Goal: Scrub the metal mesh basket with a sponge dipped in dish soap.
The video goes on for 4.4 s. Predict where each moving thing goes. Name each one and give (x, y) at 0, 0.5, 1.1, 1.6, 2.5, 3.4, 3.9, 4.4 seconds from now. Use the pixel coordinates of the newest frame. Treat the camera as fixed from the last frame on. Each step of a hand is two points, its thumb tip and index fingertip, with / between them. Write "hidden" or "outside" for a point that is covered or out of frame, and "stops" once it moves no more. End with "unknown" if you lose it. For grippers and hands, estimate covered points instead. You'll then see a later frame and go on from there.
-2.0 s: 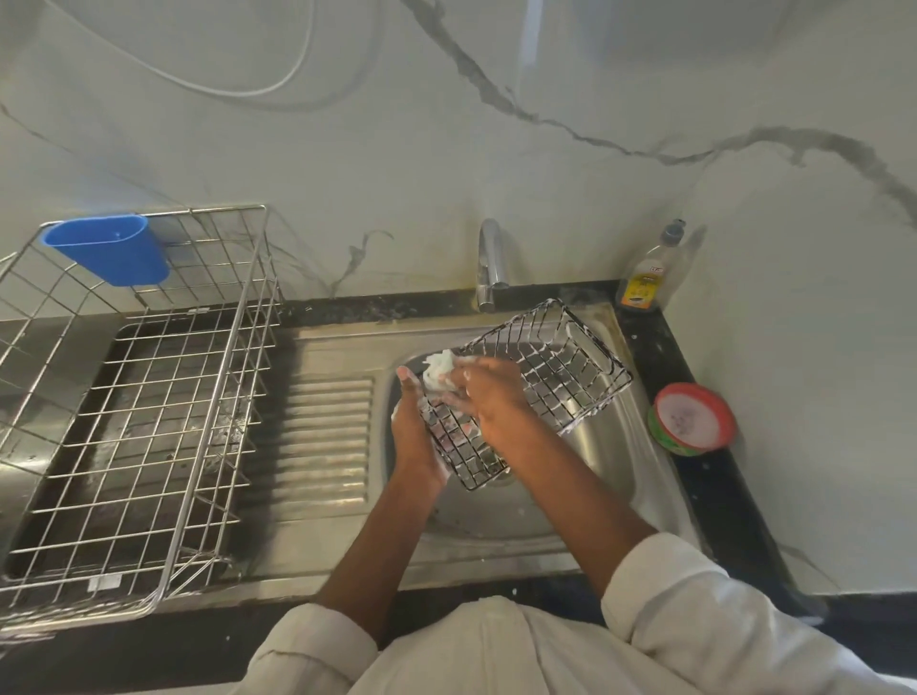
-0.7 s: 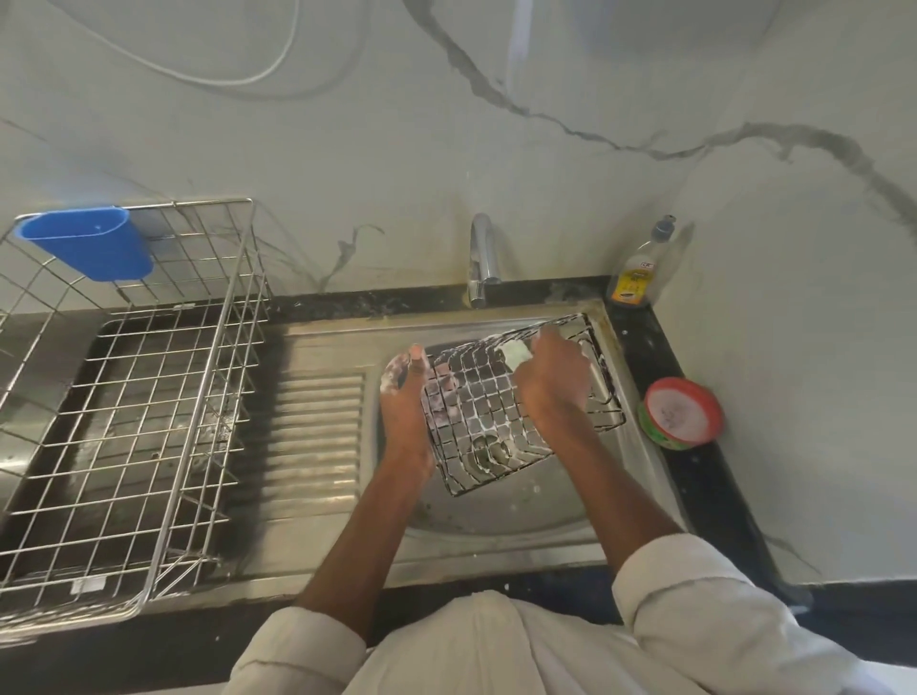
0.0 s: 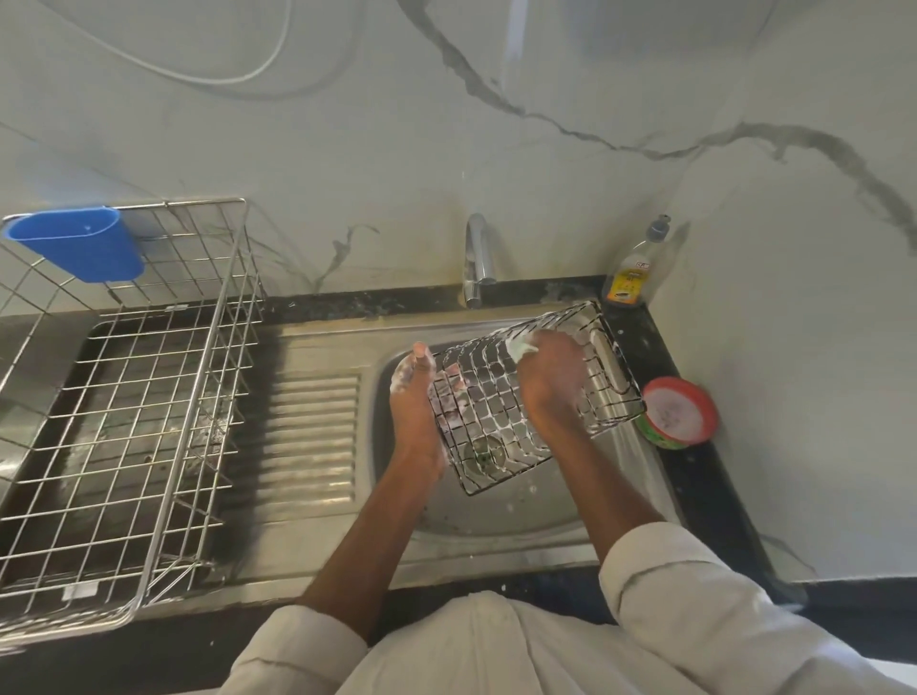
black wire mesh basket: (527, 394) (523, 398) (533, 396) (537, 390) (509, 379) (509, 381) (515, 375) (505, 378)
soapy green sponge: (523, 347) (539, 343) (553, 337) (485, 361) (462, 404) (530, 331) (429, 400) (534, 378)
left hand: (420, 346)/(422, 349) (418, 337)/(414, 342) (434, 334)/(425, 343) (432, 334)/(430, 345) (402, 337)/(397, 346) (405, 338)/(394, 341) (404, 327)/(405, 343) (400, 331)/(385, 341)
right hand: (537, 361)/(530, 341) (556, 356)/(557, 335) (567, 345)/(571, 333) (484, 365)/(482, 349) (482, 394)/(477, 382) (544, 344)/(538, 333) (434, 414)/(428, 408) (550, 371)/(543, 360)

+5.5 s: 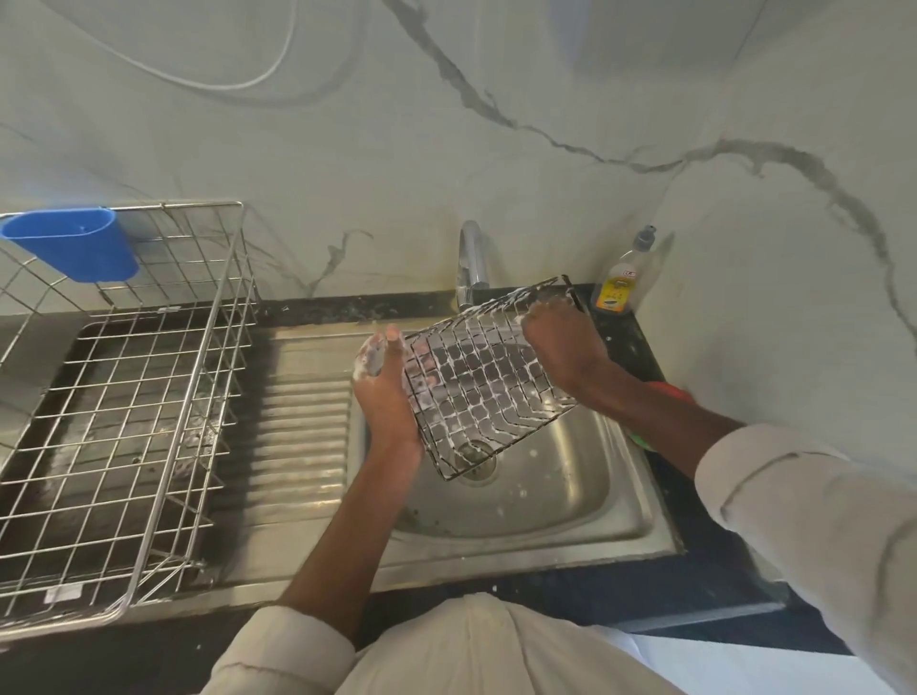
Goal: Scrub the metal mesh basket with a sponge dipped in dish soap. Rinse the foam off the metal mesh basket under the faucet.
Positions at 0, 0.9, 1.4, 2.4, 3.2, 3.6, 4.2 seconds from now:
black wire mesh basket: (491, 375) (522, 360) (543, 358) (528, 378) (544, 407) (579, 412) (514, 405)
soapy green sponge: hidden (483, 430) (542, 410) (570, 400) (628, 383) (661, 413) (668, 411)
left hand: (404, 329)/(390, 339) (448, 315)/(421, 315) (482, 311)/(444, 320) (469, 326)/(439, 334) (510, 337)/(465, 348) (574, 340)/(508, 334) (562, 362)/(509, 327)
right hand: (553, 347)/(540, 338) (505, 429)/(486, 415) (586, 406)/(562, 395) (602, 401)/(583, 392) (652, 385)/(646, 385) (678, 412)/(678, 394) (532, 381)/(517, 348)

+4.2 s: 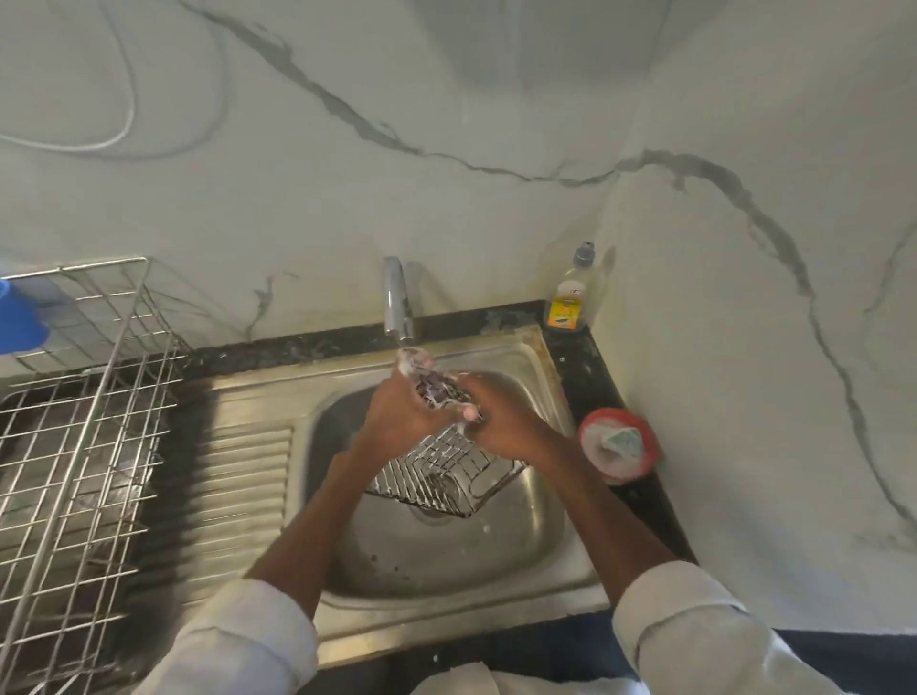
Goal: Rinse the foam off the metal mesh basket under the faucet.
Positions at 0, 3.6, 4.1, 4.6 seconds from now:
black wire mesh basket: (444, 456) (454, 427) (471, 446) (467, 447)
left hand: (483, 411)/(436, 370) (399, 380)/(403, 374) (433, 372)/(434, 375) (430, 359)/(429, 365)
right hand: (467, 424)/(450, 389) (486, 411)/(490, 382) (513, 437)/(528, 405) (507, 432)/(517, 401)

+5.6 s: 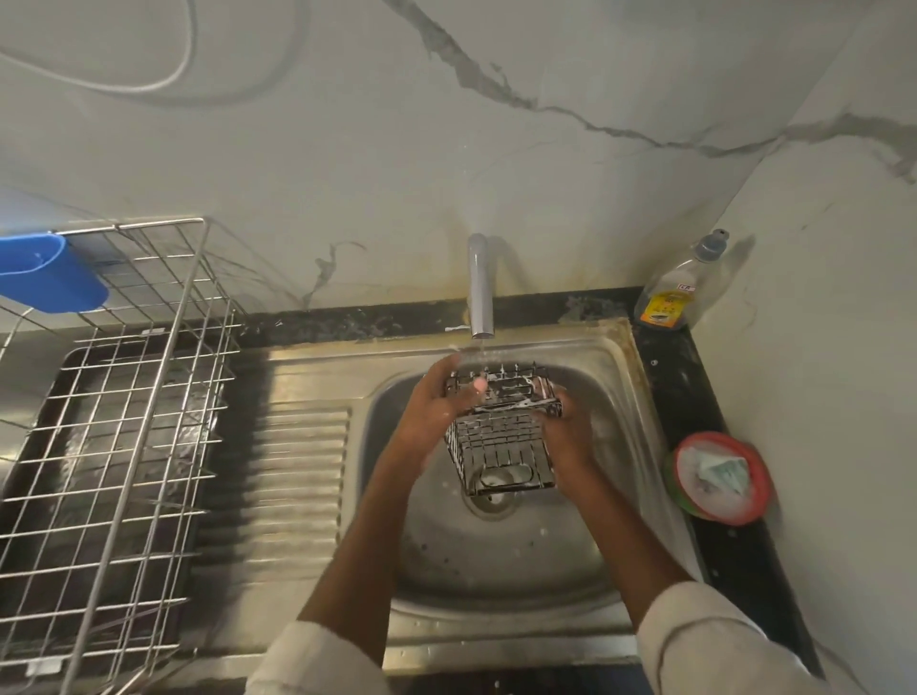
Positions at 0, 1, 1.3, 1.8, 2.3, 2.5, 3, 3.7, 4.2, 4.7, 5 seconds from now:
black wire mesh basket: (502, 430) (413, 463) (420, 471) (424, 465) (430, 466) (434, 462) (422, 459) (482, 443) (528, 436) (506, 439) (507, 429)
left hand: (487, 391)/(465, 364) (400, 474)/(361, 459) (398, 484)/(367, 460) (398, 481)/(371, 454) (403, 480)/(378, 452) (409, 474)/(383, 446) (397, 462)/(373, 434) (447, 409)/(451, 382) (489, 377)/(507, 354) (466, 381)/(459, 367) (449, 372)/(447, 370)
right hand: (526, 414)/(535, 384) (464, 374)/(466, 376) (457, 374)/(464, 378) (462, 384)/(457, 388) (478, 389)/(477, 378) (491, 382)/(489, 379) (460, 372)/(468, 370) (500, 432)/(507, 375) (529, 417)/(548, 389) (500, 394)/(530, 360) (506, 402)/(524, 352)

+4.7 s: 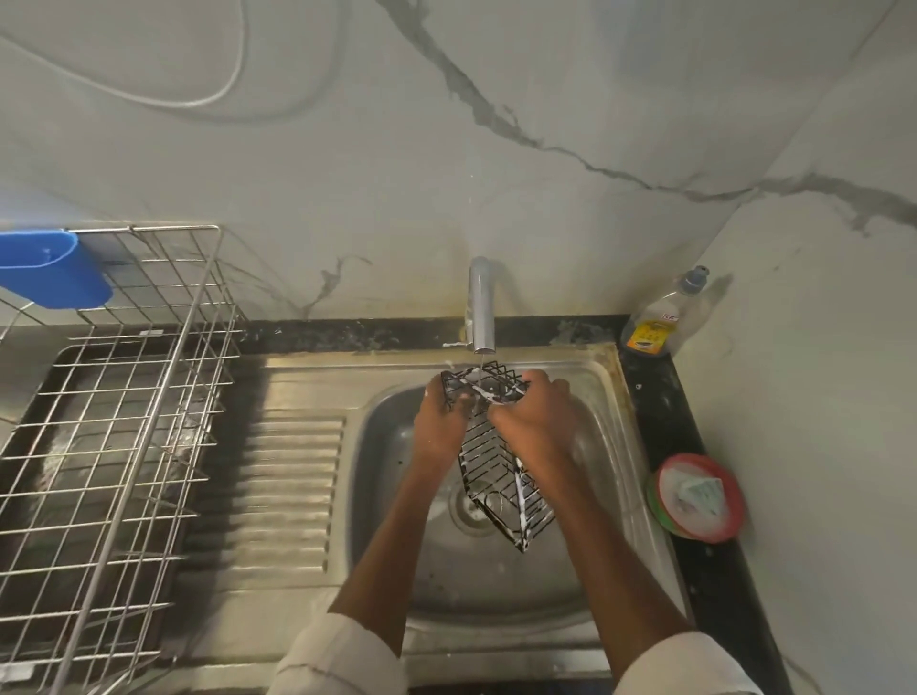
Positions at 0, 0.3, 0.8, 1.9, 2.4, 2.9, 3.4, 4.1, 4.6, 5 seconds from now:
black wire mesh basket: (499, 453) (500, 443) (507, 458) (513, 418) (530, 449) (506, 437) (524, 452) (520, 434) (503, 437) (512, 459)
left hand: (463, 395)/(456, 382) (446, 386)/(443, 384) (480, 390)/(492, 396) (501, 352)/(493, 367) (487, 378)/(491, 390) (460, 392)/(457, 399) (498, 386)/(492, 376) (474, 384)/(490, 382) (472, 380)/(474, 378) (463, 405)/(464, 394)
right hand: (496, 408)/(525, 377) (501, 416)/(520, 369) (470, 438)/(497, 407) (540, 429)/(548, 418) (547, 452)/(565, 445) (518, 444)/(532, 445) (542, 460)/(552, 464) (607, 435)/(617, 413) (544, 422)/(528, 410) (542, 436)/(529, 425)

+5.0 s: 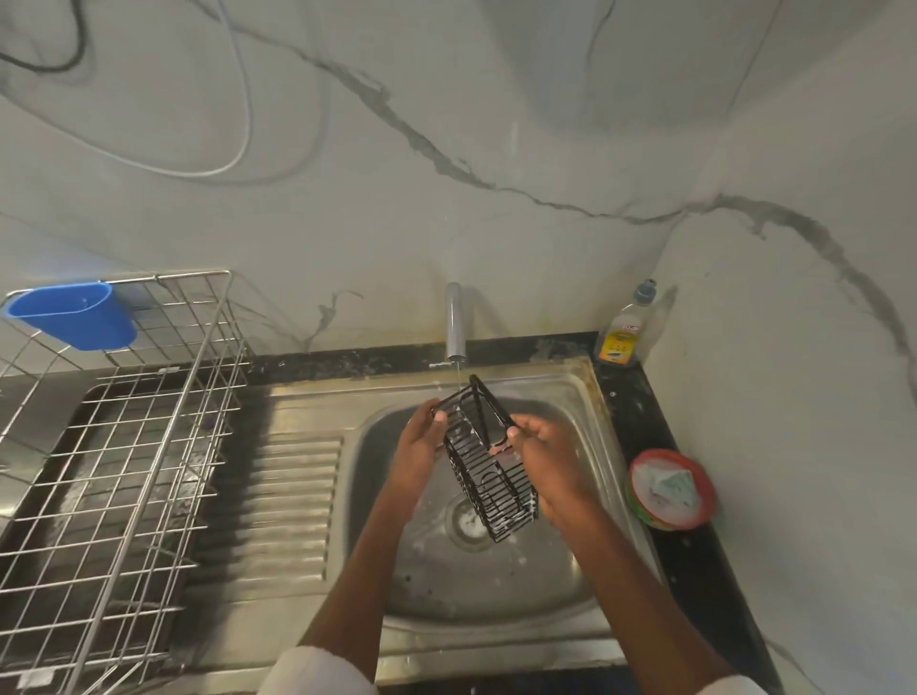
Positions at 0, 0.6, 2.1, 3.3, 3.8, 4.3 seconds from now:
black wire mesh basket: (490, 459) (485, 457) (474, 450) (433, 434) (439, 429) (456, 427)
left hand: (444, 413)/(446, 405) (452, 427)/(450, 405) (491, 507)/(457, 444) (388, 429)/(379, 413) (391, 429)/(381, 405) (413, 414)/(408, 393)
right hand: (513, 433)/(502, 424) (512, 434)/(502, 423) (485, 436)/(491, 422) (477, 417)/(463, 376) (476, 409)/(472, 362) (501, 435)/(499, 367)

